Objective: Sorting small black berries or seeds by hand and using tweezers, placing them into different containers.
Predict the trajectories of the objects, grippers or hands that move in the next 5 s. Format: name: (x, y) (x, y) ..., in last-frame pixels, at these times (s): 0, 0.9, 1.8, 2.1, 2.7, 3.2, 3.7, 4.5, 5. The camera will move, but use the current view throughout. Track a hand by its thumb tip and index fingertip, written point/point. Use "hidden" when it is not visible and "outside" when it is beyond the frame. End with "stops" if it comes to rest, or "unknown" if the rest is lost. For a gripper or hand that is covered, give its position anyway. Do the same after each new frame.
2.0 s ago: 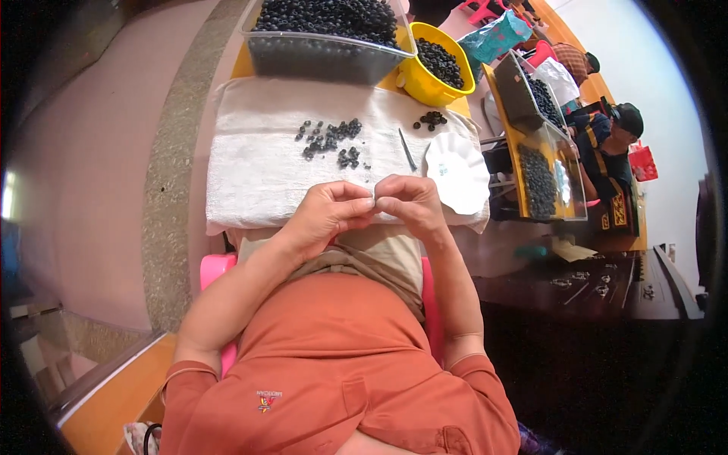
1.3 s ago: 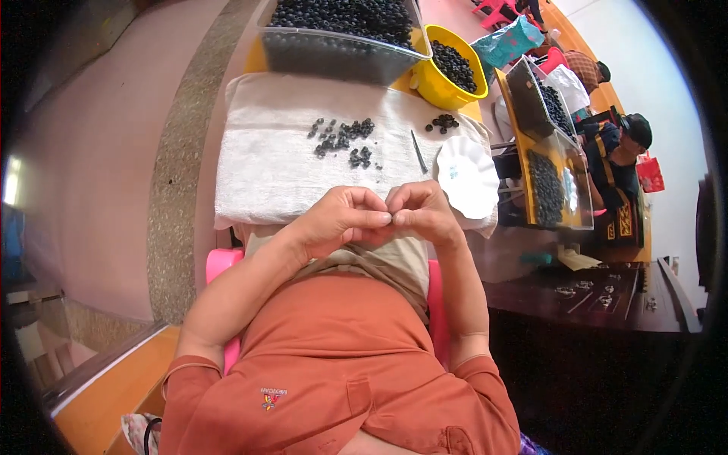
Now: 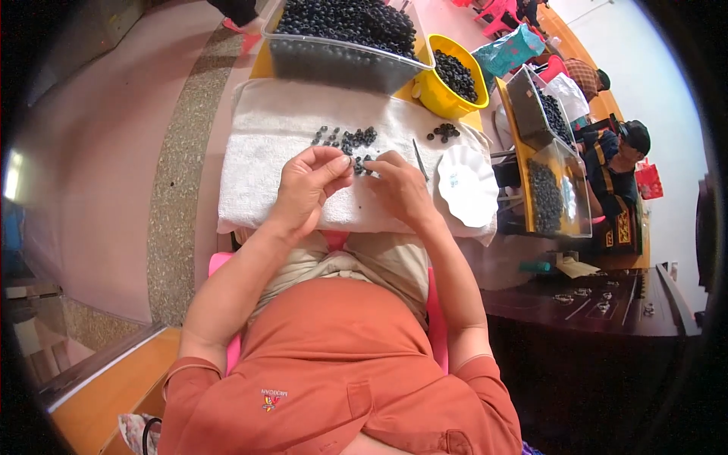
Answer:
small black bead-like piece: hidden (369, 165) (377, 165) (379, 166) (383, 165) (383, 165) (375, 178) (372, 193) (373, 194)
left hand: (342, 161)/(342, 157) (337, 155)/(335, 155) (340, 162)/(340, 161) (350, 170)/(348, 168) (352, 171)/(349, 170) (354, 173)/(351, 171) (365, 184)/(364, 179) (371, 198)/(363, 189) (369, 200)/(361, 191)
right hand: (372, 179)/(369, 166) (371, 171)/(372, 161) (379, 170)/(377, 165) (384, 170)/(380, 163) (389, 166)/(382, 163) (392, 163)/(381, 155) (384, 173)/(374, 172) (378, 191)/(373, 190) (378, 188)/(369, 194)

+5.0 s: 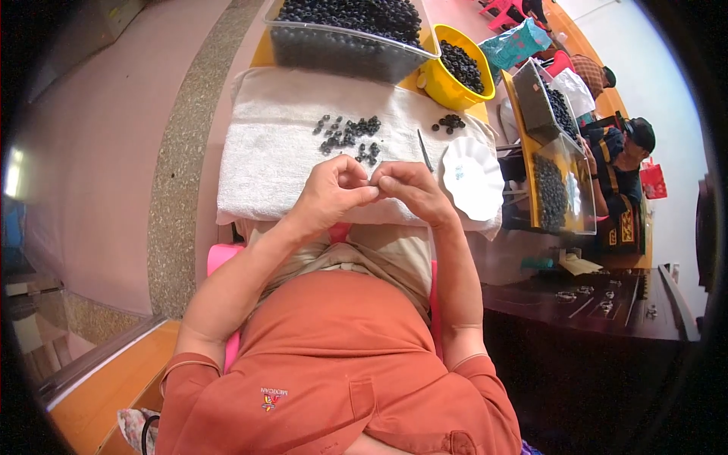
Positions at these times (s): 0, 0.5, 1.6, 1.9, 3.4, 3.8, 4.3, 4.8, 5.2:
small black bead-like piece: (377, 185) (372, 173) (364, 166) (363, 167) hidden hidden hidden hidden hidden
left hand: (372, 191)/(364, 182) (367, 180)/(359, 172) (361, 171)/(353, 167) (360, 172)/(351, 168) (357, 166)/(353, 163) (334, 148)/(330, 145) (331, 144)/(327, 141) (300, 127)/(292, 123) (289, 125)/(276, 119)
right hand: (381, 179)/(372, 186) (378, 170)/(371, 172) (367, 185)/(366, 166) (365, 183)/(368, 165) (478, 90)/(483, 83) (382, 153)/(383, 141) (377, 154)/(379, 145) (372, 142)/(372, 130) (333, 157)/(327, 141)

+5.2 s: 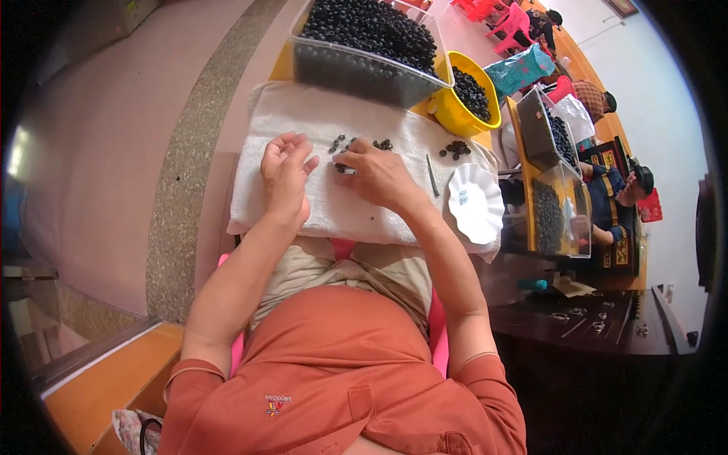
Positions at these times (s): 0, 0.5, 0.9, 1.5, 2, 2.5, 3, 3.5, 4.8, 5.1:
small black bead-like piece: hidden hidden (366, 172) (367, 166) (370, 182) (370, 193) (371, 201) (372, 204) (377, 210) (381, 213)
left hand: (307, 142)/(294, 135) (319, 148)/(307, 140) (323, 150)/(313, 143) (360, 170)/(358, 164) (363, 181)/(362, 179) (362, 189)/(360, 187) (366, 194)/(364, 192) (365, 201)/(366, 194) (372, 207)/(375, 201) (377, 209)/(380, 205)
right hand: (345, 177)/(341, 161) (358, 176)/(358, 165) (369, 180)/(369, 169) (373, 176)/(372, 163) (370, 192)/(373, 179) (370, 202)/(375, 193) (370, 212)/(377, 202) (371, 214)/(375, 203) (439, 213)/(442, 206) (467, 209)/(467, 201)

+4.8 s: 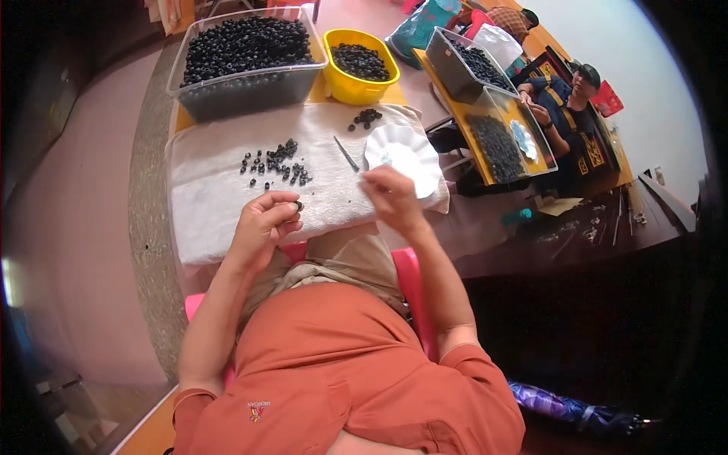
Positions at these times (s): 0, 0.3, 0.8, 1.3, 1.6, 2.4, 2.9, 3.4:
small black bead-like piece: (298, 206) (303, 208) (304, 207) (305, 208) (308, 211) (385, 179) (401, 172) (400, 176)
left hand: (291, 205)/(294, 199) (297, 205)/(300, 200) (296, 205)/(300, 200) (298, 205)/(301, 202) (302, 206)/(304, 204) (385, 177)/(384, 181) (400, 172)/(399, 177) (401, 172)/(397, 175)
right hand: (365, 185)/(364, 177) (398, 169)/(397, 162) (395, 169)/(394, 166) (406, 166)/(401, 161) (402, 164)/(401, 160) (399, 172)/(398, 168) stops

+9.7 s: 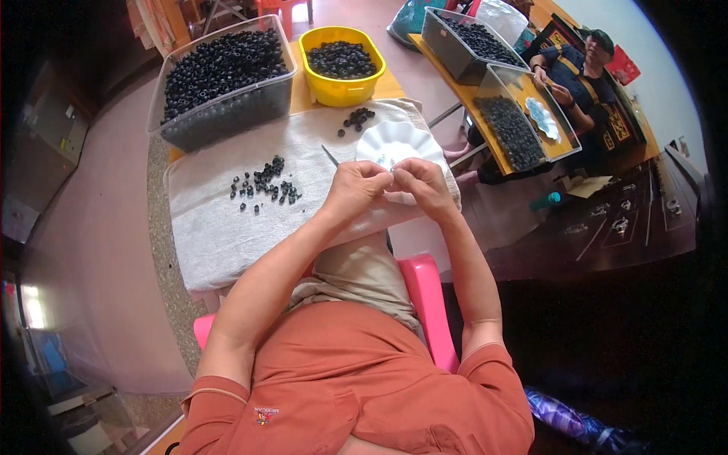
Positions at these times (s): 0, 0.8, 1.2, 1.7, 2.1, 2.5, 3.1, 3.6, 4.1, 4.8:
right hand: (396, 172)/(391, 175) (401, 176)/(399, 169) (400, 178)/(404, 173) (397, 174)/(388, 176) (397, 176)/(392, 174) (400, 180)/(396, 175) (398, 176)/(393, 173) (397, 174)/(394, 169) (406, 172)/(399, 162) (392, 186)/(387, 183)

